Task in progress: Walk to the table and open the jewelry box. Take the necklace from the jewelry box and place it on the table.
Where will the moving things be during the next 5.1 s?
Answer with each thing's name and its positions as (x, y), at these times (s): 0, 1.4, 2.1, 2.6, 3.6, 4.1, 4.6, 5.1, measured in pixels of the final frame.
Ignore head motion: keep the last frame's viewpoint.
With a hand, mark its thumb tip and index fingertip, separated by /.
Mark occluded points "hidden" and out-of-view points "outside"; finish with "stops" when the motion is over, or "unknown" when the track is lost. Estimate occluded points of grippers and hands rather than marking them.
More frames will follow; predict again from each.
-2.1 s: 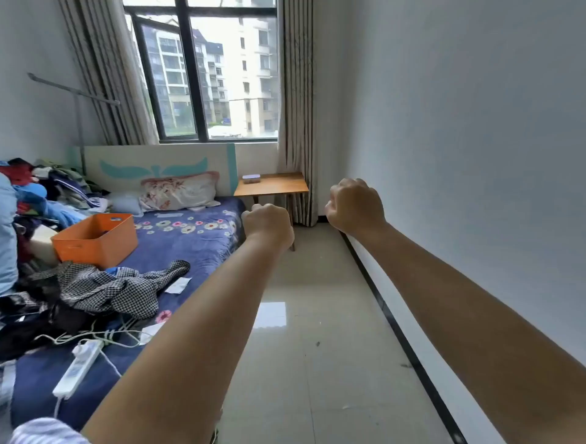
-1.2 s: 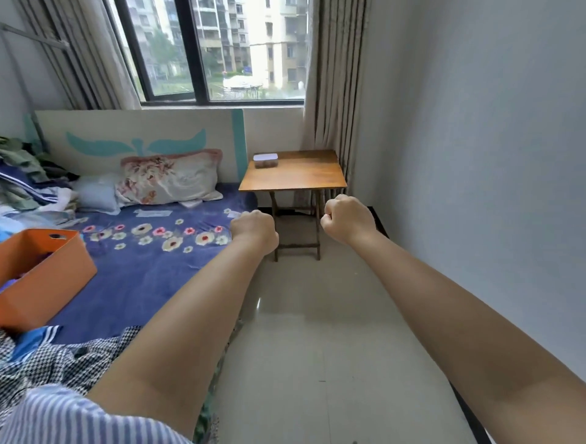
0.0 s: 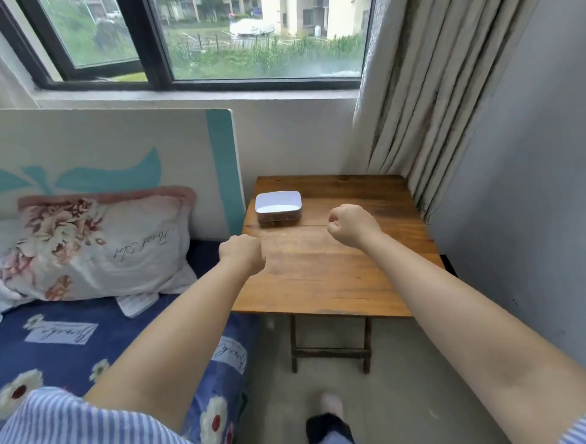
clear jewelry box with white lid: (278, 208) (274, 231) (271, 243) stops
rose-gold necklace with flower pendant: hidden hidden (248, 256) hidden hidden (348, 207) (407, 222) (402, 266)
silver necklace with round white pendant: hidden hidden (282, 256) (281, 259) (284, 254) (371, 216) (413, 229) (416, 275)
left hand: (252, 251)/(249, 256) (250, 232)/(253, 232) (249, 216)/(253, 217) (244, 266)/(248, 269) (262, 244)/(261, 252) (347, 205)/(350, 208) (393, 214)/(394, 215) (405, 295)/(405, 299)
right hand: (333, 220)/(333, 223) (290, 236)/(298, 240) (295, 214)/(293, 215) (290, 265)/(289, 271) (291, 253)/(290, 257) (381, 205)/(380, 203) (429, 222)/(428, 223) (436, 301)/(437, 303)

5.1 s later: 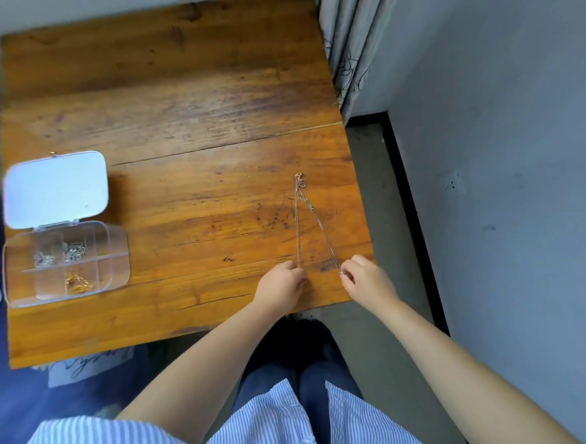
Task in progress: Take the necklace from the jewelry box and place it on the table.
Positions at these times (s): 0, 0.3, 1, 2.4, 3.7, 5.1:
silver necklace with clover pendant: (44, 260) (44, 260) (44, 260) hidden hidden (262, 86)
gold necklace with red pendant: (78, 283) (78, 283) (78, 283) (75, 288) (114, 126) (289, 78)
left hand: (300, 275)/(303, 271) (296, 288)/(301, 276) (82, 320)/(87, 303) (31, 252)/(57, 252) (13, 113)/outside (272, 140)/(275, 143)
right hand: (345, 273)/(346, 275) (361, 313)/(349, 296) (175, 268)/(176, 263) (83, 277)/(86, 276) (81, 86)/(84, 89) (306, 124)/(301, 124)

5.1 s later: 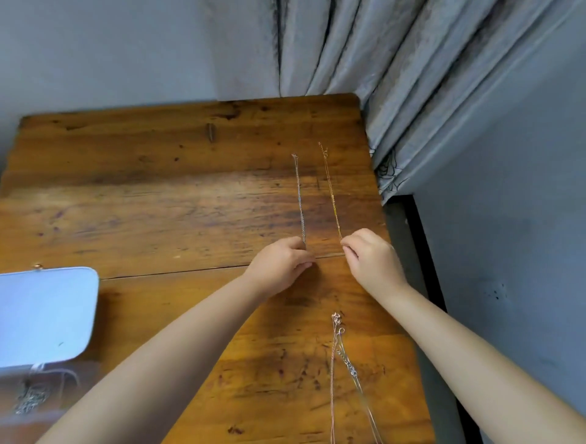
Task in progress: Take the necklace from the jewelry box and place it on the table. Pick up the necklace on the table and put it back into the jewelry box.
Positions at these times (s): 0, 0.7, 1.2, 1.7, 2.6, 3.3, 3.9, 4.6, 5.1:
silver necklace with round white pendant: (358, 385) (358, 385) (358, 385) (358, 385) (358, 385) (358, 385) (358, 385) (358, 385) (363, 398)
silver necklace with clover pendant: (299, 200) (299, 229) (302, 240) stops
gold necklace with red pendant: (331, 192) (335, 222) stops
silver necklace with round bluish pendant: (31, 397) (31, 397) (31, 397) (25, 400) (15, 394) (238, 337) (254, 376) (254, 391) (252, 376)
left hand: (306, 266)/(309, 266) (306, 309)/(317, 287) (94, 392)/(113, 380) outside outside (167, 411)/(180, 377) outside/(190, 430) outside/(200, 432) outside/(290, 427)
right hand: (348, 249)/(342, 248) (358, 310)/(349, 284) (236, 361)/(232, 343) (12, 405)/(10, 421) (42, 360)/outside (266, 396)/(259, 378) outside outside outside

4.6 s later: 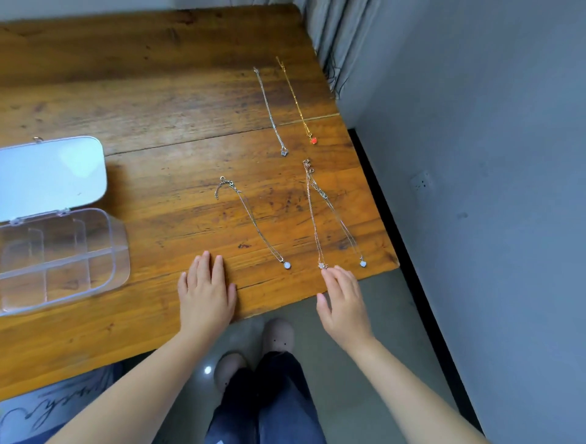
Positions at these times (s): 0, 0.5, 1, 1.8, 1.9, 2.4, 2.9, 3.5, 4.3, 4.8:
silver necklace with round white pendant: (335, 215) (334, 211) (333, 216) (384, 171) (380, 144) (108, 164) outside (39, 238) (70, 240) (70, 240)
silver necklace with round bluish pendant: (253, 222) (249, 213) (251, 212) (275, 184) (277, 171) outside outside (2, 245) (7, 248) (10, 250)
left hand: (233, 289)/(215, 260) (280, 263)/(285, 241) (263, 307)/(279, 286) (266, 148)/(269, 139) (250, 123)/(255, 110) outside outside outside (36, 225)/(40, 239) outside
right hand: (321, 291)/(322, 272) (356, 269)/(355, 258) (379, 284)/(372, 280) (386, 132)/(383, 125) (373, 104)/(371, 95) (81, 92)/(61, 76) outside (31, 218)/(18, 219) (80, 242)/(80, 238) (77, 227)/(78, 225)

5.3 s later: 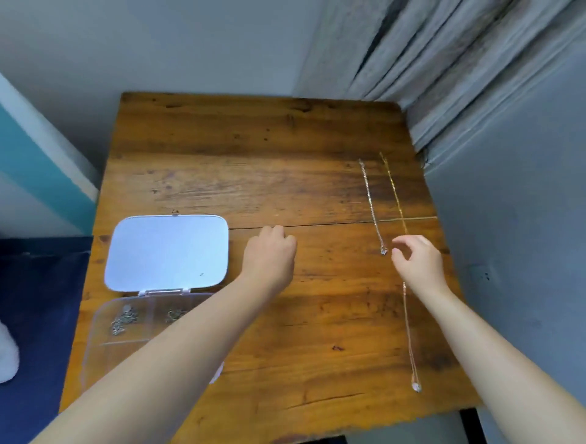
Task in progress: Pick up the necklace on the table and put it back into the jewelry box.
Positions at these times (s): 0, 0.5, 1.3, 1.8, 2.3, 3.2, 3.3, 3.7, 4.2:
clear jewelry box with white lid: (160, 300) (160, 300) (160, 300) (160, 300) (160, 300) (160, 300) (160, 300) (160, 300) (173, 303)
silver necklace with clover pendant: (372, 207) (372, 203) (350, 220) (139, 346) (58, 365) (186, 351) (194, 350) (223, 347) (217, 355)
gold necklace with red pendant: (395, 194) (395, 195) (413, 190) (272, 300) (188, 305) (212, 319) stops
left hand: (287, 248)/(285, 244) (377, 255)/(383, 240) (351, 214)/(356, 215) (119, 339)/(142, 360) (30, 352)/(19, 395) (140, 308)/(145, 332) (176, 320)/(182, 342) (203, 354)/(216, 349) (92, 343)/(99, 295)
right hand: (396, 246)/(393, 237) (414, 233)/(410, 230) (426, 190)/(419, 188) (269, 296)/(271, 305) (175, 300)/(162, 309) (231, 337)/(228, 316) (234, 350)/(229, 325) (236, 359)/(234, 328) (224, 272)/(244, 255)

